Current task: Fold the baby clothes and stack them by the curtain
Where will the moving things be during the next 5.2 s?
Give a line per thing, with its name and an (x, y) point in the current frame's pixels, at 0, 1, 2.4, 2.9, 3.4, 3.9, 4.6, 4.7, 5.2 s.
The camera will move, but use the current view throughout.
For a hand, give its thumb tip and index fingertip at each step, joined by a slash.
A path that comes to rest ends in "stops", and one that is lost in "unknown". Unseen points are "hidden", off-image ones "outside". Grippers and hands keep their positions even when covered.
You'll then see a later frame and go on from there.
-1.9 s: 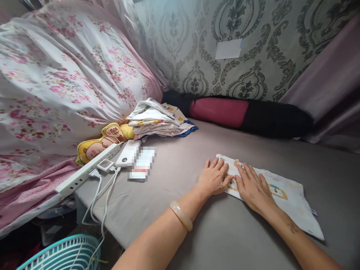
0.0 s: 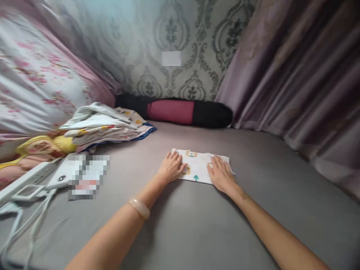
white lion-print baby garment: (201, 167) (201, 167) (204, 169) (209, 167) (209, 151) (203, 173) (200, 173) stops
left hand: (187, 164)/(183, 161) (187, 157)/(186, 151) (181, 152)/(184, 152) (185, 150)/(184, 149) (185, 137)/(188, 137) (177, 174)/(183, 173) (197, 171)/(195, 167) (200, 170)/(198, 163) (202, 172)/(201, 162)
right hand: (210, 167)/(213, 159) (220, 159)/(218, 159) (227, 160)/(221, 157) (236, 159)/(231, 157) (241, 152)/(232, 147) (236, 186)/(228, 183) (214, 174)/(209, 166) (208, 173)/(205, 161) (205, 175)/(202, 162)

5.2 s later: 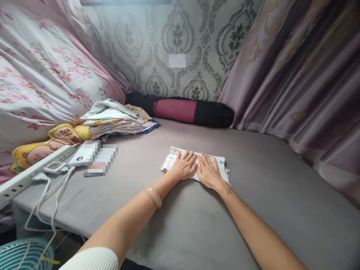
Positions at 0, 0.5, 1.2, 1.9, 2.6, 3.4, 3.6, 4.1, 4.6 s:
left hand: (197, 165)/(197, 156) (194, 163)/(194, 157) (189, 161)/(187, 156) (180, 159)/(180, 153) (177, 159)/(177, 153) (174, 156)/(175, 152) stops
right hand: (199, 167)/(199, 156) (202, 164)/(201, 156) (207, 166)/(205, 157) (214, 166)/(216, 158) (211, 165)/(212, 157) (200, 164)/(201, 156) (199, 165)/(201, 157) (190, 161)/(193, 154) (187, 160)/(190, 153)

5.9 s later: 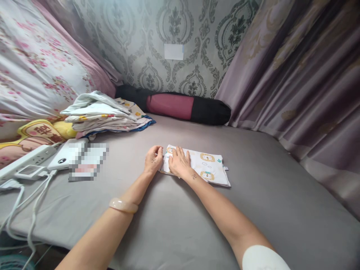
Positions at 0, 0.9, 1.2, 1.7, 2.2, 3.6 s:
left hand: (162, 148)/(163, 150) (168, 155)/(172, 151) (169, 159)/(174, 153) (172, 160)/(175, 154) stops
right hand: (170, 156)/(172, 149) (174, 157)/(176, 149) (174, 157)/(175, 150) (184, 159)/(185, 152) (194, 159)/(194, 152) (207, 160)/(210, 154)

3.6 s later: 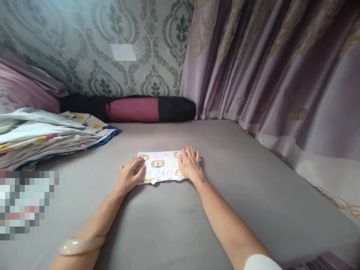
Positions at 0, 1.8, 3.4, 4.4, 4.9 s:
white lion-print baby garment: (167, 167) (167, 166) (241, 155) (255, 161) (254, 159)
left hand: (144, 167)/(145, 161) (139, 162)/(136, 167) (228, 153)/(223, 155) (238, 160)/(234, 157) (244, 172)/(244, 167)
right hand: (180, 157)/(182, 150) (196, 158)/(198, 163) (259, 149)/(258, 148) (262, 157)/(273, 150) (264, 158)/(275, 151)

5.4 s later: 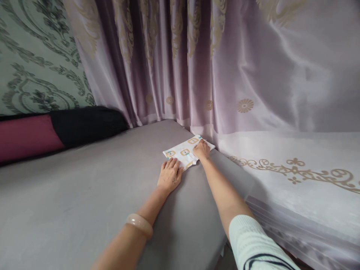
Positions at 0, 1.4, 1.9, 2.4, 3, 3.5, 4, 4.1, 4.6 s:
left hand: (182, 168)/(181, 163) (122, 189)/(124, 181) (47, 231)/(50, 219) outside unknown
right hand: (198, 146)/(201, 141) (175, 153)/(176, 150) (163, 162)/(162, 148) (152, 173)/(156, 163) (122, 217)/(122, 198) (121, 215)/(121, 198) (119, 216)/(121, 197) (118, 217)/(121, 198) (116, 218)/(119, 199)

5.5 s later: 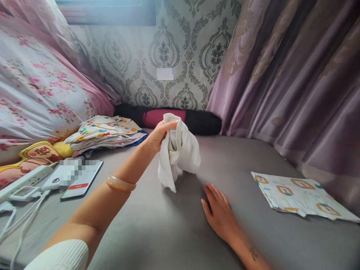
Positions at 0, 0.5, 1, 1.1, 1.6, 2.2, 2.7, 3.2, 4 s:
white long-sleeved baby shirt: (178, 152) (191, 180) (192, 181) (192, 181) (197, 190) (196, 192) (195, 188) (196, 188) (186, 190)
left hand: (180, 122)/(178, 125) (213, 152)/(204, 154) (203, 153)/(195, 154) (201, 153)/(192, 156) (205, 164)/(198, 170) (203, 166)/(200, 170) (189, 181)/(186, 166) (177, 165)/(176, 164) (141, 152)/(146, 145)
right hand: (204, 200)/(202, 188) (207, 202)/(203, 185) (220, 189)/(216, 180) (227, 187)/(223, 182) (239, 188)/(234, 184) (213, 176)/(209, 172) (214, 170)/(212, 173) (223, 174)/(217, 174) (242, 169)/(232, 161)

